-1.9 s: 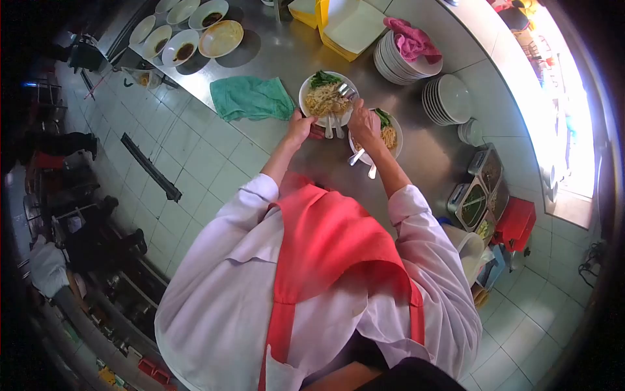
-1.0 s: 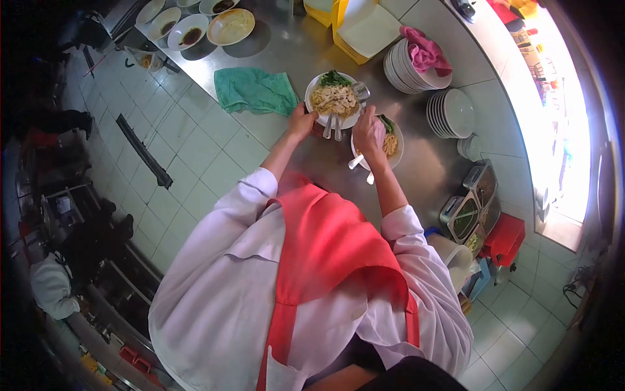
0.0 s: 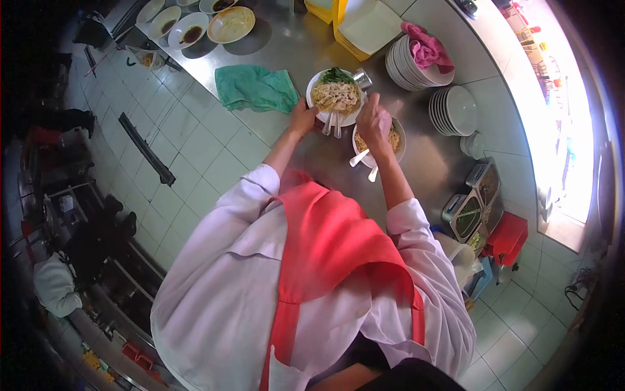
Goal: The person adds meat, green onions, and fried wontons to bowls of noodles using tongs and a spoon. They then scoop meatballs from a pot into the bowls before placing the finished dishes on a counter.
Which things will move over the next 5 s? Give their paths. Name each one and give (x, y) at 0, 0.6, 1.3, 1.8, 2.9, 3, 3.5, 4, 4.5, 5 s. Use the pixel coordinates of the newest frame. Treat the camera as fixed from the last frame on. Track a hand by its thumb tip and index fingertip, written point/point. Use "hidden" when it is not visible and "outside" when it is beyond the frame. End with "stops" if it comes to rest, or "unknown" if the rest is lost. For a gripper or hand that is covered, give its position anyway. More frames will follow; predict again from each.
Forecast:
metal measuring scoop: (362, 81) (361, 88) (360, 92) (364, 86) (349, 86) stops
right hand: (366, 105)/(370, 103) (365, 106)/(368, 105) (365, 111)/(369, 109) (364, 106)/(367, 106) (354, 109)/(357, 106) (354, 109)/(356, 106) (353, 108)/(356, 106) (355, 109)/(358, 109) (351, 104)/(355, 104) (353, 112)/(355, 109)

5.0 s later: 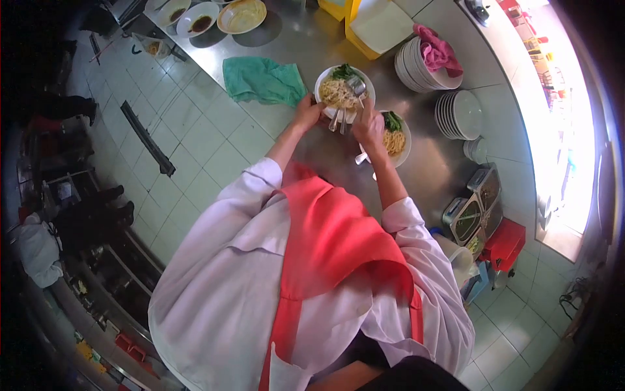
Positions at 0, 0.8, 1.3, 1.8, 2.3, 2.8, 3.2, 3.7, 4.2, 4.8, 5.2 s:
metal measuring scoop: (355, 85) (349, 91) (352, 90) (352, 92) (352, 93) (365, 80) (350, 84) (347, 89) (433, 145) (503, 239) hidden
left hand: (323, 105)/(321, 100) (326, 101)/(323, 99) (326, 100)/(324, 99) (322, 98)/(319, 90) (323, 104)/(322, 99) (325, 100)/(322, 99) (325, 99)/(322, 96) (325, 99)/(322, 102) (319, 95)/(319, 100) (313, 121)/(315, 120) (334, 153)/(337, 156)
right hand: (361, 109)/(364, 107) (360, 111)/(362, 107) (362, 111)/(363, 107) (363, 112)/(365, 111) (361, 114)/(363, 112) (369, 99)/(370, 100) (358, 106)/(360, 103) (354, 103)/(356, 105) (432, 164)/(427, 170) (499, 240)/(496, 240) (488, 218)/(487, 213)

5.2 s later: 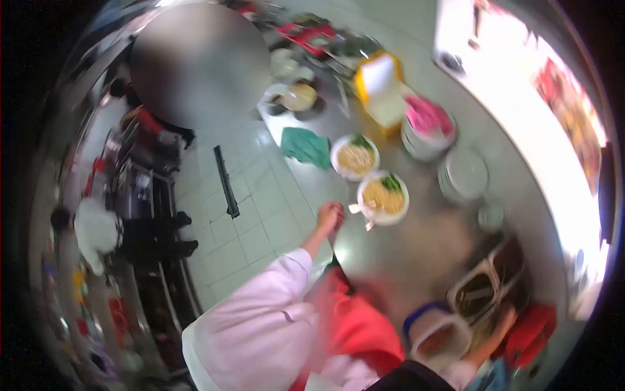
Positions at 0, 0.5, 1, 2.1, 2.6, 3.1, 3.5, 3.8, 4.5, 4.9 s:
white bowl of yellow noodles and greens: (383, 197) (392, 198) (401, 198) (405, 219) (431, 236) (440, 233) stops
metal meat spoon: hidden hidden hidden hidden hidden hidden (500, 266) (506, 268) (442, 236) (454, 240)
left hand: (338, 204)/(342, 208) (376, 199)/(375, 207) (380, 199)/(381, 204) (386, 223)/(387, 230) (416, 243)/(420, 244) (429, 246)/(433, 248) (425, 245)/(425, 254) (425, 244)/(427, 242) stops
right hand: (510, 300)/(511, 296) (500, 296)/(505, 292) (488, 303)/(486, 307) (483, 287)/(486, 294) (509, 278)/(513, 278) (501, 254)/(503, 252) (500, 266)/(498, 268) (507, 273)/(505, 273) (439, 241)/(441, 242) (450, 250)/(450, 251)

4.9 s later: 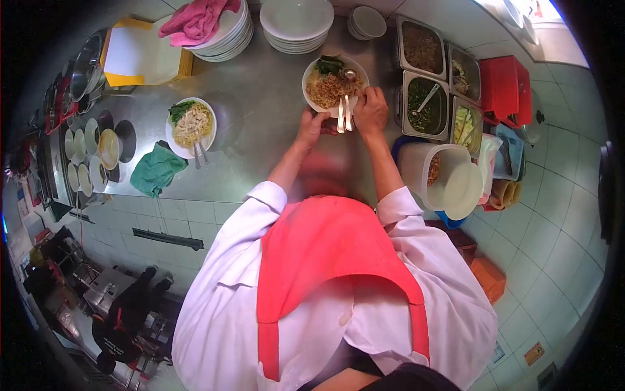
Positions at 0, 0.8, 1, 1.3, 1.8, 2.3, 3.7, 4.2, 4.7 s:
metal meat spoon: (354, 81) (423, 60) (423, 63) (423, 66) (434, 65) (416, 61) (412, 55) hidden hidden
left hand: (328, 112)/(326, 104) (328, 113)/(325, 104) (329, 113)/(325, 103) (327, 113)/(323, 103) (328, 114)/(325, 104) (326, 112)/(320, 102) (325, 109)/(324, 101) (323, 113)/(321, 108) (312, 114)/(314, 116)
right hand: (361, 94)/(362, 94) (431, 70)/(432, 70) (438, 64)/(439, 63) (430, 67)/(429, 65) (443, 72)/(443, 73) (423, 64)/(421, 61) (411, 66)/(410, 65) (436, 92)/(439, 89) (428, 111)/(426, 103)

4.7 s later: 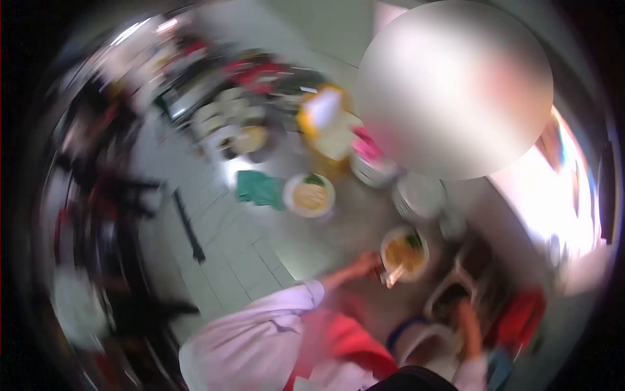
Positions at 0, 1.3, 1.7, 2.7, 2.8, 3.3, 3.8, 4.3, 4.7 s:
white bowl of yellow noodles and greens: (404, 254) (405, 256) (405, 256) (406, 255) (405, 256) (397, 256) (380, 277) (381, 281) (382, 284)
metal green onion spoon: hidden (434, 278) (420, 264) (409, 258) (401, 256) (452, 300) (455, 306) stops
metal fried-topping spoon: hidden hidden hidden hidden hidden hidden (427, 339) (427, 337) (410, 345)
left hand: (381, 258)/(380, 261) (385, 263)/(385, 254) (386, 261)/(385, 251) (386, 260)/(386, 253) (385, 261)/(385, 254) (377, 256)/(381, 254) (359, 277)/(362, 276) (361, 286)/(366, 280) (366, 292)/(371, 278)
right hand: (449, 310)/(452, 304) (438, 287)/(437, 291) (418, 270)/(418, 274) (407, 268)/(407, 271) (401, 267)/(400, 271) (458, 308)/(455, 309) (425, 335)/(427, 335) (424, 343)/(425, 343) (410, 351)/(412, 351)

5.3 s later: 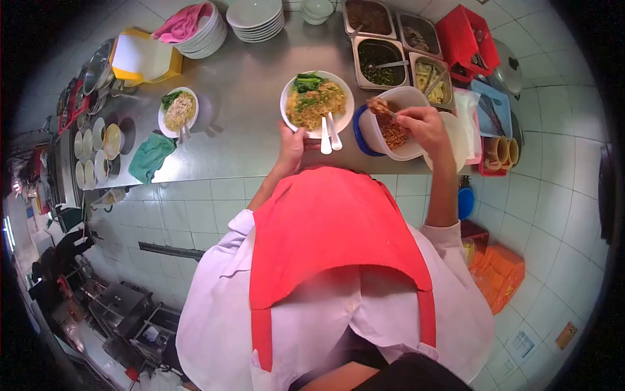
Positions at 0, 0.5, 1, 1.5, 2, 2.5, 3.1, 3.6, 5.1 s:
white bowl of yellow noodles and greens: (316, 105) (299, 98) (285, 94) (267, 102) (248, 96) stops
metal fried-topping spoon: (385, 109) (318, 84) (286, 85) (396, 129) hidden hidden hidden hidden hidden
small white bowl for greens: hidden hidden hidden hidden hidden (110, 92) (119, 89) (116, 100) (144, 120)
metal tongs: hidden hidden hidden hidden hidden (115, 60) (113, 64) hidden (178, 110)
left hand: (305, 128)/(295, 116) (286, 125)/(280, 112) (271, 122)/(268, 108) (256, 122)/(249, 113) (221, 127)/(223, 121) (116, 96)/(112, 97) (126, 94)/(119, 90) (121, 99)/(117, 100) (146, 135)/(142, 131)
right hand: (401, 119)/(396, 119) (334, 94)/(334, 93) (302, 95)/(307, 99) (407, 131)/(409, 131) (397, 84)/(408, 87) (141, 85)/(146, 74) (97, 73)/(98, 64) (90, 75)/(95, 67) (156, 116)/(159, 110)

